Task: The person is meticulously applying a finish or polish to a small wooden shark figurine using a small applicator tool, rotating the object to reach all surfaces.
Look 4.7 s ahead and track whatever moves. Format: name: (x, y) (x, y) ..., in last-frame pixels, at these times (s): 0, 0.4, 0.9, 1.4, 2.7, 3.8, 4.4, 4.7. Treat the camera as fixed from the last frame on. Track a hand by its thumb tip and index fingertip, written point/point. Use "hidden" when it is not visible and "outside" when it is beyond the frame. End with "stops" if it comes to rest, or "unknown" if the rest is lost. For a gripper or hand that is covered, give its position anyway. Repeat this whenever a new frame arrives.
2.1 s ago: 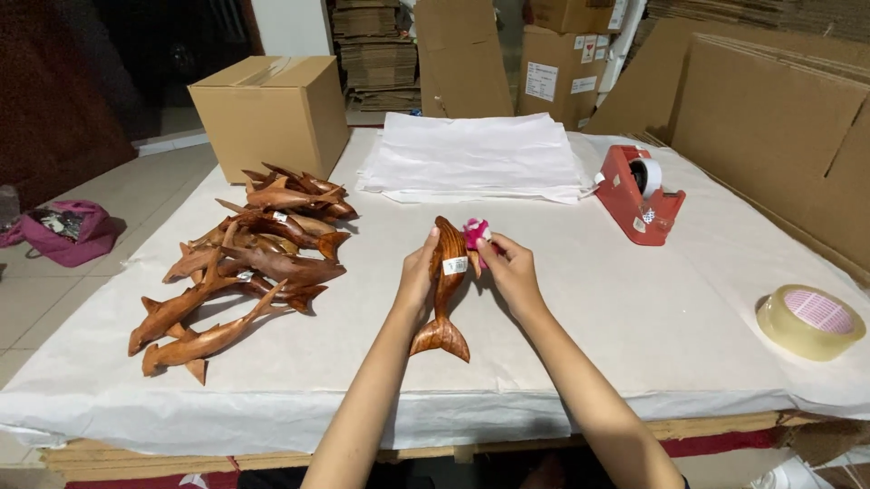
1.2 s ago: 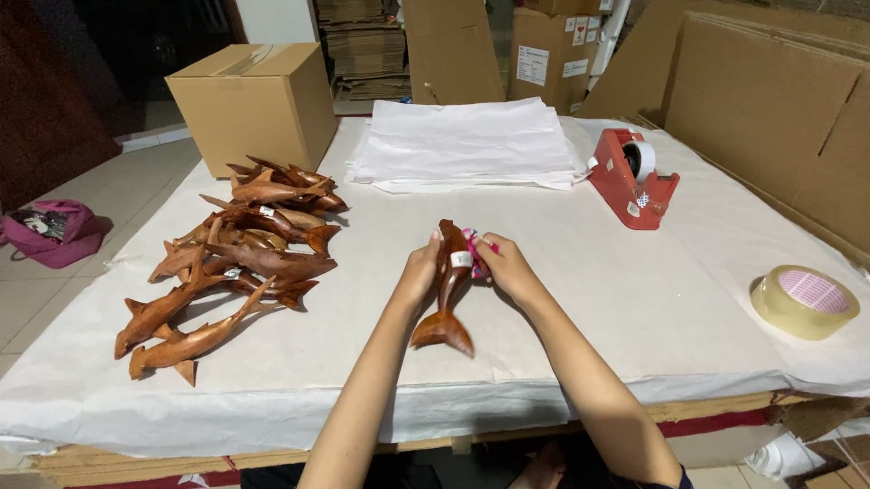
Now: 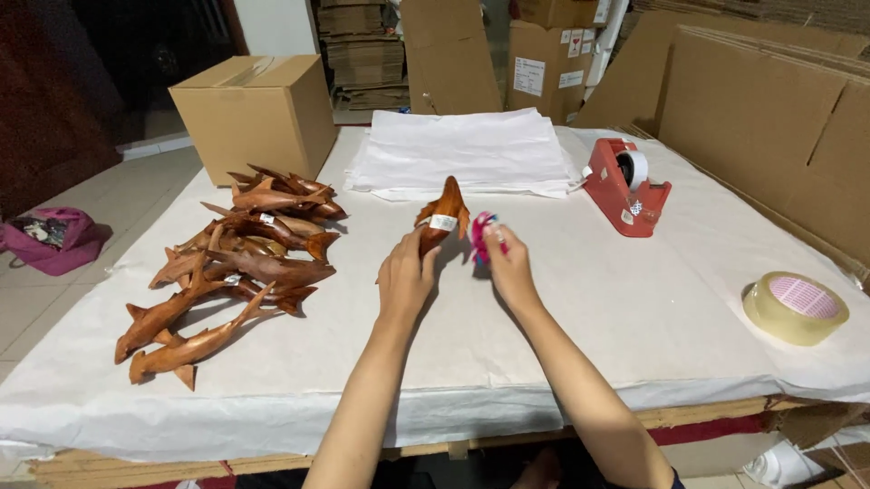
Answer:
carved wooden whale figurine with white sticker: (436, 228) (450, 243) (465, 251) (445, 253) (447, 278) (454, 271) (455, 265) (461, 263)
small pink multicolored polishing cloth: (484, 235) (481, 245) (506, 233) (494, 250) (469, 261) (488, 262) (508, 245) (507, 250)
left hand: (438, 247)/(424, 231) (447, 263)/(443, 242) (459, 273)/(458, 245) (429, 272)/(424, 239) (488, 296)/(463, 242) (477, 298)/(460, 243) (477, 294)/(462, 240) (483, 293)/(473, 236)
right hand: (486, 227)/(480, 242) (478, 238)/(481, 226) (511, 219)/(498, 216) (503, 227)/(499, 239) (471, 264)/(468, 256) (492, 264)/(479, 249) (514, 236)/(511, 227) (502, 248)/(500, 235)

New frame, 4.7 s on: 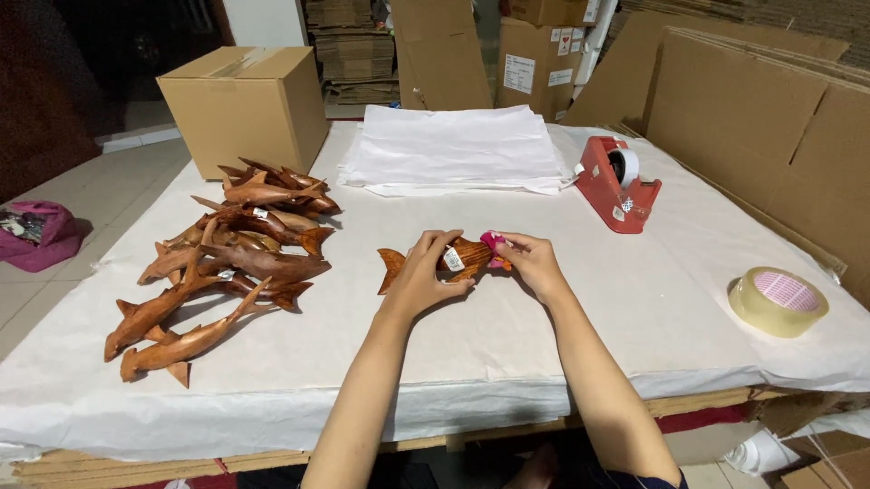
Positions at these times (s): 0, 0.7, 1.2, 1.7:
carved wooden whale figurine with white sticker: (449, 261) (444, 257) (444, 248) (439, 242)
small pink multicolored polishing cloth: (495, 249) (500, 252) (512, 240) (464, 230)
left hand: (470, 291)/(461, 235) (446, 274)/(456, 233) (448, 266)/(447, 226) (459, 252)/(435, 231)
right hand: (489, 246)/(488, 233) (504, 232)/(492, 237) (499, 237)/(506, 234) (474, 242)/(454, 222)

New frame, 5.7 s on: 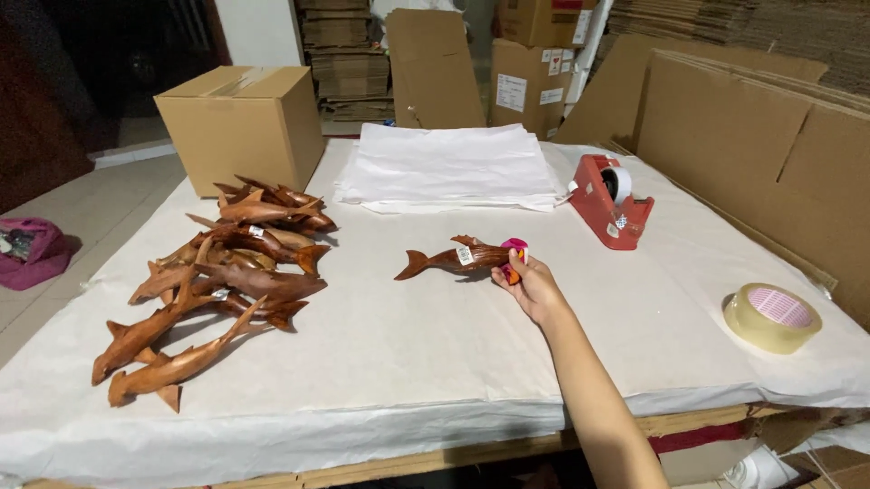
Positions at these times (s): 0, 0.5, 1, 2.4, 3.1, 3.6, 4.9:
carved wooden whale figurine with white sticker: (461, 258) (464, 259) (492, 239) (406, 241) (477, 271) (432, 242) (494, 277)
small pink multicolored polishing cloth: (514, 257) (518, 257) (537, 243) (445, 294) (494, 239) (440, 272) (568, 231)
right hand: (513, 249)/(504, 255) (513, 246)/(507, 254) (523, 240)/(529, 241) (451, 292)/(437, 280) (492, 255)/(493, 216) (446, 306)/(435, 261) (574, 233)/(574, 223)

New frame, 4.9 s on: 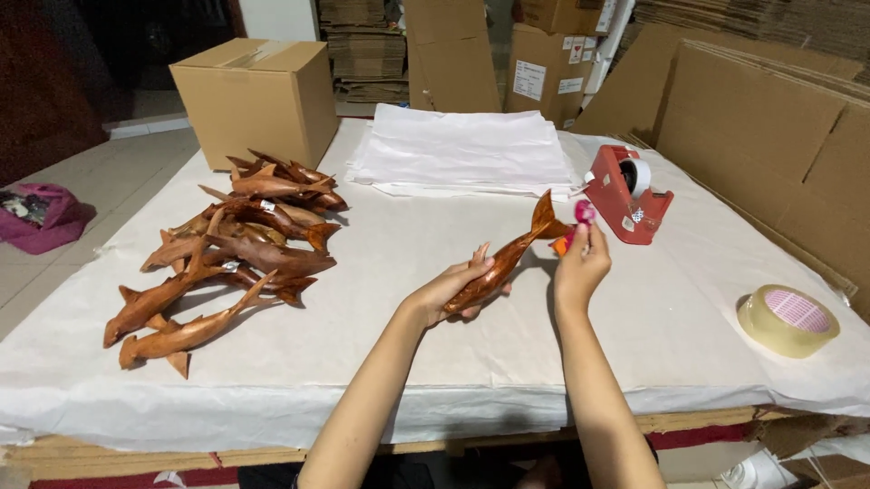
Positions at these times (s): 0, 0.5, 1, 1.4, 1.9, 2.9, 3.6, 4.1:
carved wooden whale figurine with white sticker: (500, 265) (502, 244) (459, 220) (465, 229) (472, 228) (512, 241) (497, 234) (490, 227)
small pink multicolored polishing cloth: (578, 223) (529, 210) (527, 228) (486, 210) (516, 193) (546, 235) (512, 253) (529, 222)
left hand: (498, 256)/(505, 270) (483, 262)/(496, 226) (434, 243)/(448, 208) (452, 241)/(466, 215) (455, 242)/(466, 215) (501, 264)/(487, 215) (490, 262)/(482, 225) (497, 249)/(479, 219)
right hand: (584, 225)/(584, 215) (547, 220)/(538, 207) (533, 234)/(536, 217) (486, 245)/(482, 213) (506, 227)/(509, 200) (570, 223)/(554, 227) (515, 230)/(494, 239) (534, 227)/(529, 223)

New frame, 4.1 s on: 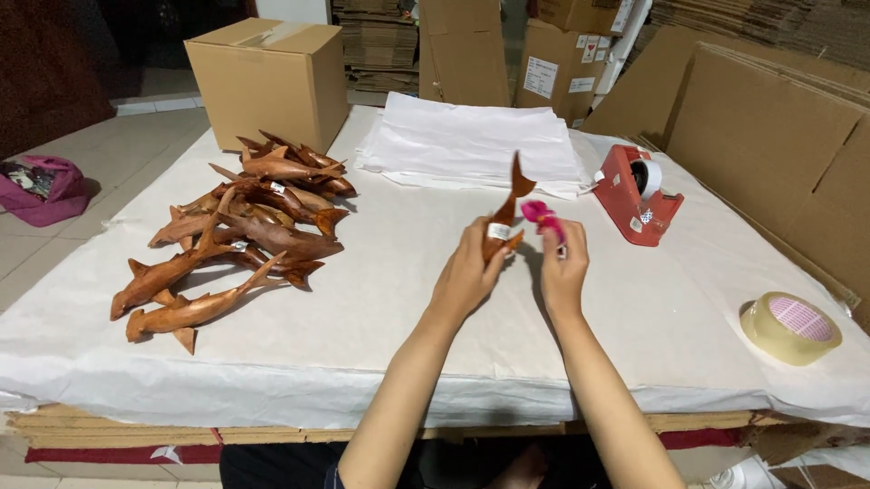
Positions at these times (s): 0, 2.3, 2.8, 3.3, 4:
carved wooden whale figurine with white sticker: (502, 224) (463, 247) (463, 247) (468, 242) (480, 233)
small pink multicolored polishing cloth: (542, 221) (499, 246) (515, 240) (506, 230) (502, 226)
right hand: (548, 227)/(542, 222) (510, 238)/(500, 236) (526, 232)/(525, 225) (518, 236)/(518, 220) (502, 238)/(506, 231)

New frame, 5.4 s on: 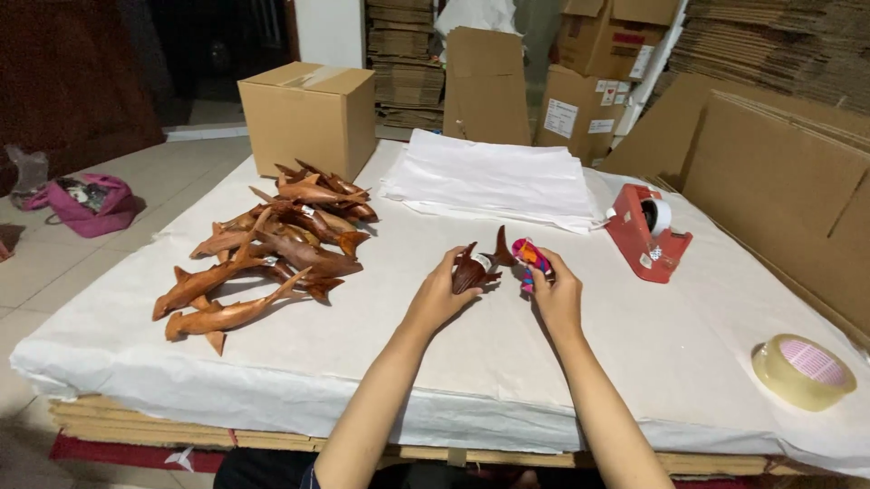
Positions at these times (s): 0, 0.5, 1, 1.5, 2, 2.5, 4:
carved wooden whale figurine with white sticker: (477, 268) (489, 279) (489, 273) (494, 280) (483, 278) (486, 271) (479, 266)
small pink multicolored polishing cloth: (530, 262) (501, 264) (484, 273) (507, 261) (481, 268) (510, 253) (510, 250)
left hand: (481, 295)/(466, 251) (485, 301)/(490, 260) (483, 303)/(482, 259) (481, 302)/(489, 262) (480, 304)/(475, 263) (488, 292)/(478, 261) (485, 284)/(474, 250)
right hand: (529, 270)/(533, 249) (508, 278)/(500, 265) (491, 291)/(476, 285) (513, 268)/(507, 260) (492, 286)/(474, 279) (516, 268)/(509, 255) (522, 271)/(513, 252)

